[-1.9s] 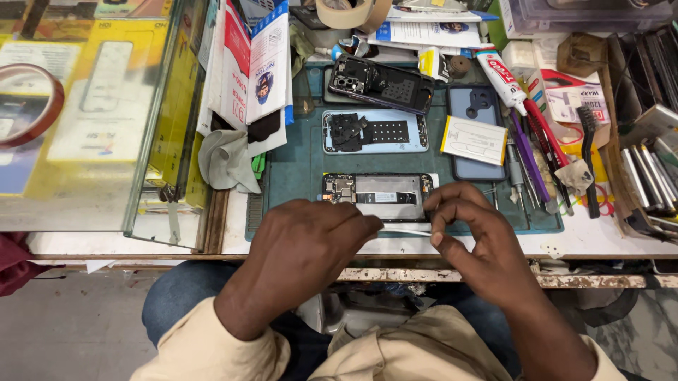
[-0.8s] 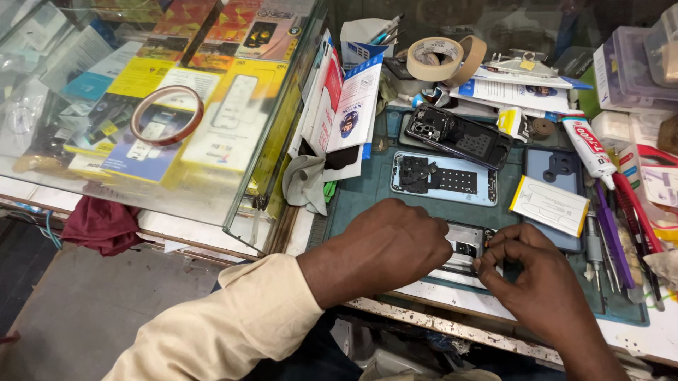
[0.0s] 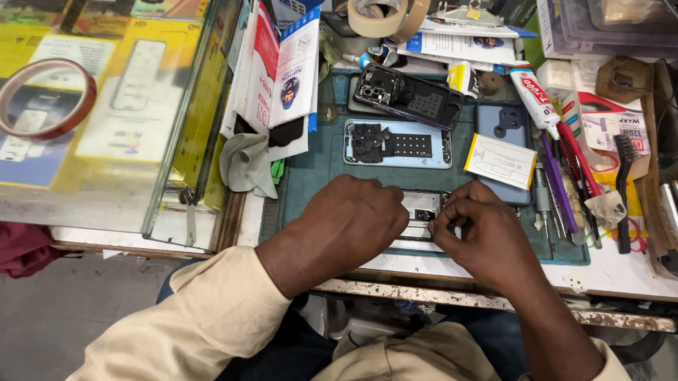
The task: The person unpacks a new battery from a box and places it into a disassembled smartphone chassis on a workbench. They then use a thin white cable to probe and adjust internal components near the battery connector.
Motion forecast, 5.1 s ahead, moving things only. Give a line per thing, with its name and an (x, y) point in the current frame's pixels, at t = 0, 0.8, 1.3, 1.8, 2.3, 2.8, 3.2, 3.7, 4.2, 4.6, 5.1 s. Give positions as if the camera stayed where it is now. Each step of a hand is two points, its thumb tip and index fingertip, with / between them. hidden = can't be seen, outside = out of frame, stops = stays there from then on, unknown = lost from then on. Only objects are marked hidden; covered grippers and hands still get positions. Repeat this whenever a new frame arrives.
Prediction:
small metal blade: hidden hidden hidden hidden hidden hidden hidden (505, 217) (445, 219) (399, 220) (389, 224)
left hand: (388, 228)/(384, 224) (389, 224)/(386, 224) (387, 221)/(384, 221) (388, 227)/(383, 230) (391, 226)/(387, 229) (387, 229)/(383, 229) (383, 228)/(382, 230) (379, 219)/(382, 216) (372, 211)/(374, 211) stops
right hand: (435, 231)/(442, 225) (436, 233)/(440, 223) (434, 232)/(443, 224) (429, 233)/(444, 225) (439, 233)/(440, 221) (445, 243)/(438, 232) (450, 244)/(436, 228) (527, 234)/(524, 221) (514, 222)/(514, 214) (408, 230)/(403, 219) (398, 231)/(396, 225)

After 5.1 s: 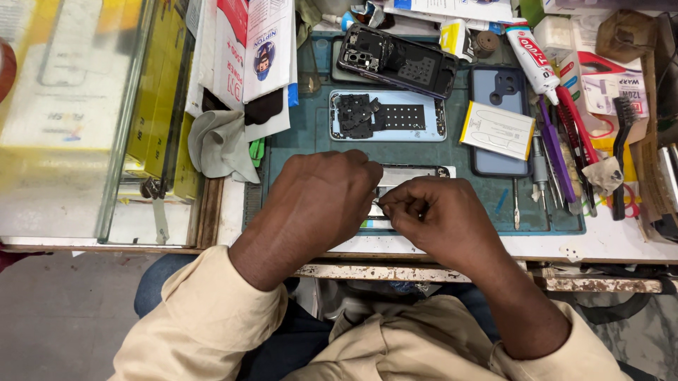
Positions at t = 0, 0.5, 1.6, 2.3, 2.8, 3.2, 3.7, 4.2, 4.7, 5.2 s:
small metal blade: (379, 203) hidden (383, 203) (381, 206) (379, 205) (377, 208) (375, 211) (382, 213) (445, 183) hidden
right hand: (390, 212)/(387, 205) (383, 223)/(383, 209) (394, 211)/(390, 199) (392, 213)/(391, 206) (387, 210)/(383, 204) (386, 213)/(384, 211) (385, 214)/(383, 212) (393, 218)/(390, 217) (451, 191)/(446, 174) (430, 208)/(419, 202)

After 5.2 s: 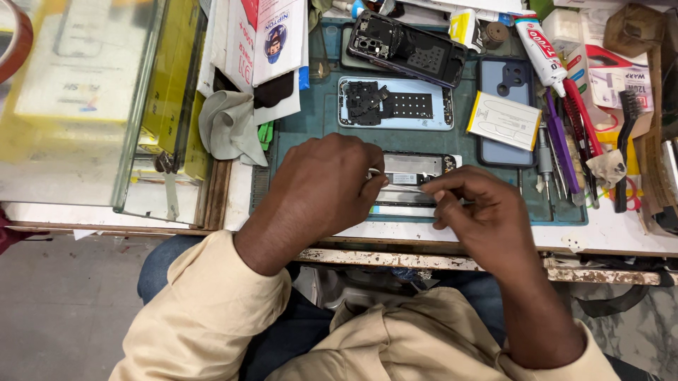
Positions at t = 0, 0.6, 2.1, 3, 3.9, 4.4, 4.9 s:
thin white tape roll: (373, 174) (371, 178) (406, 223) (411, 226) (410, 228) (394, 228) (366, 221)
left hand: (380, 184)/(374, 173) (387, 182)/(381, 176) (423, 191)/(426, 171) (429, 202)/(431, 188) (429, 194)/(429, 189) (410, 200)/(414, 182) (380, 198)/(380, 186)
right hand: (438, 195)/(427, 189) (411, 194)/(414, 183) (469, 201)/(464, 186) (446, 201)/(447, 197) (465, 193)/(469, 192) (447, 202)/(454, 196) (434, 206)/(444, 201)

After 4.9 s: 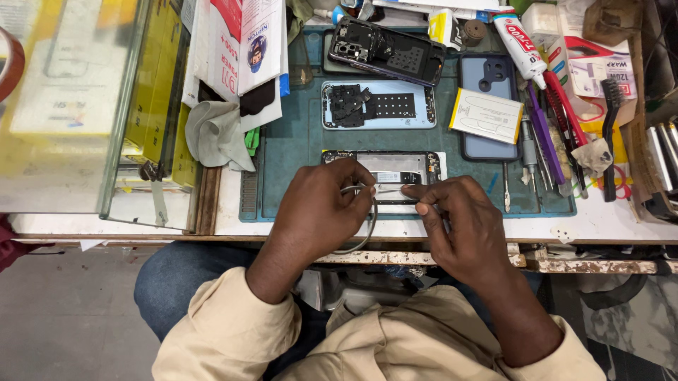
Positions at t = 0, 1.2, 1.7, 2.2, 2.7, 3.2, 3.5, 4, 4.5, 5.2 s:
thin white tape roll: (354, 219) (343, 221) (336, 224) (325, 221) (324, 224) (334, 225) (350, 226) (366, 226) (366, 235) hidden
small metal blade: hidden hidden (394, 212) (392, 212) (460, 196) (467, 194) (471, 192) hidden hidden hidden
short white adhesive tape strip: hidden hidden hidden hidden hidden hidden hidden (407, 224) (408, 227) (395, 198)
left hand: (366, 196)/(366, 185) (360, 196)/(358, 191) (354, 201)/(353, 193) (339, 198)/(339, 193) (339, 206)/(340, 200) (349, 210)/(348, 207) (368, 212)/(366, 211) (388, 224)/(385, 220) (383, 234)/(398, 195) (366, 197)/(356, 191)
right hand: (420, 202)/(428, 197) (406, 206)/(415, 201) (403, 210)/(400, 197) (396, 214)/(390, 199) (445, 203)/(450, 196) (443, 198)/(449, 195) (484, 199)/(483, 188) (433, 227)/(432, 220) (434, 228)/(436, 226) (425, 194)/(433, 193)

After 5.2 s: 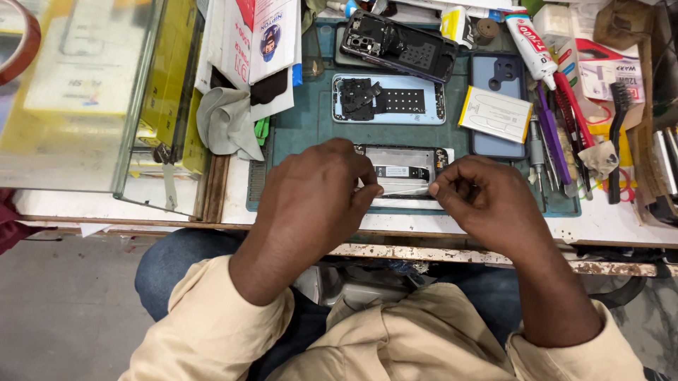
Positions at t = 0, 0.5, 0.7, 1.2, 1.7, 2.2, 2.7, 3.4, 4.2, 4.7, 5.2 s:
thin white tape roll: hidden hidden hidden (354, 252) (359, 242) (363, 240) (376, 235) (382, 252) (381, 263) (373, 253) (377, 272)
small metal blade: hidden hidden hidden hidden hidden hidden (406, 232) (400, 251) (403, 262) (405, 264) hidden
short white adhesive tape strip: (405, 192) (408, 197) (407, 207) (410, 237) (390, 219) (384, 209) (398, 215) (400, 232) (408, 231) (398, 232) (400, 233)
left hand: (378, 189)/(369, 183) (369, 203)/(359, 200) (362, 211)/(358, 205) (372, 248)/(368, 246) (357, 241)/(360, 239) (360, 244)/(364, 235) (382, 250)/(383, 242) (390, 262)/(389, 238) (391, 266)/(409, 244) (379, 265)/(398, 242) (379, 288)/(399, 251)
right hand: (434, 190)/(441, 189) (445, 195)/(450, 193) (447, 212)/(453, 212) (454, 231)/(456, 231) (494, 200)/(497, 191) (489, 208)/(498, 198) (419, 247)/(422, 222) (417, 259)/(412, 249) (416, 272)/(437, 253) (420, 277)/(452, 264) (502, 195)/(493, 185)

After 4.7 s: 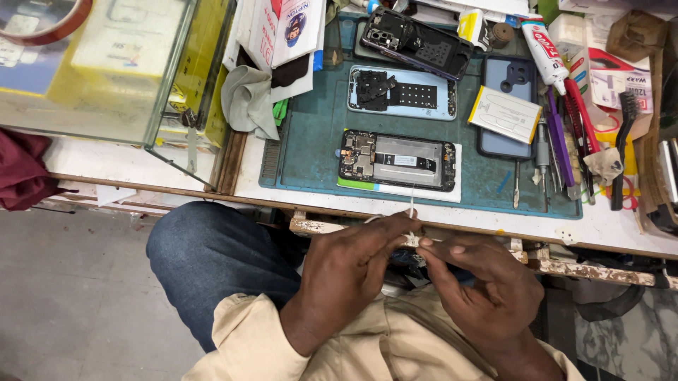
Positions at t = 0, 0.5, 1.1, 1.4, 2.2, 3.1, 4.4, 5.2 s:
thin white tape roll: (388, 229) (389, 249) (391, 268) hidden hidden hidden hidden hidden
short white adhesive tape strip: (412, 210) (413, 213) (422, 252) (423, 188) (399, 180) (401, 180) (405, 179) (406, 180)
left hand: (392, 240)/(412, 218) (390, 264)/(411, 231) (388, 282)/(417, 268) (376, 257)/(401, 185) (390, 257)/(385, 176) (402, 251)/(379, 179) (416, 255)/(383, 177) (414, 258)/(382, 178)
right hand: (429, 257)/(462, 242) (511, 190)/(502, 180) (432, 255)/(431, 244) (438, 216)/(442, 208) (419, 179)/(426, 177) (418, 180)/(427, 180) (435, 189)/(430, 177) (450, 202)/(428, 180)

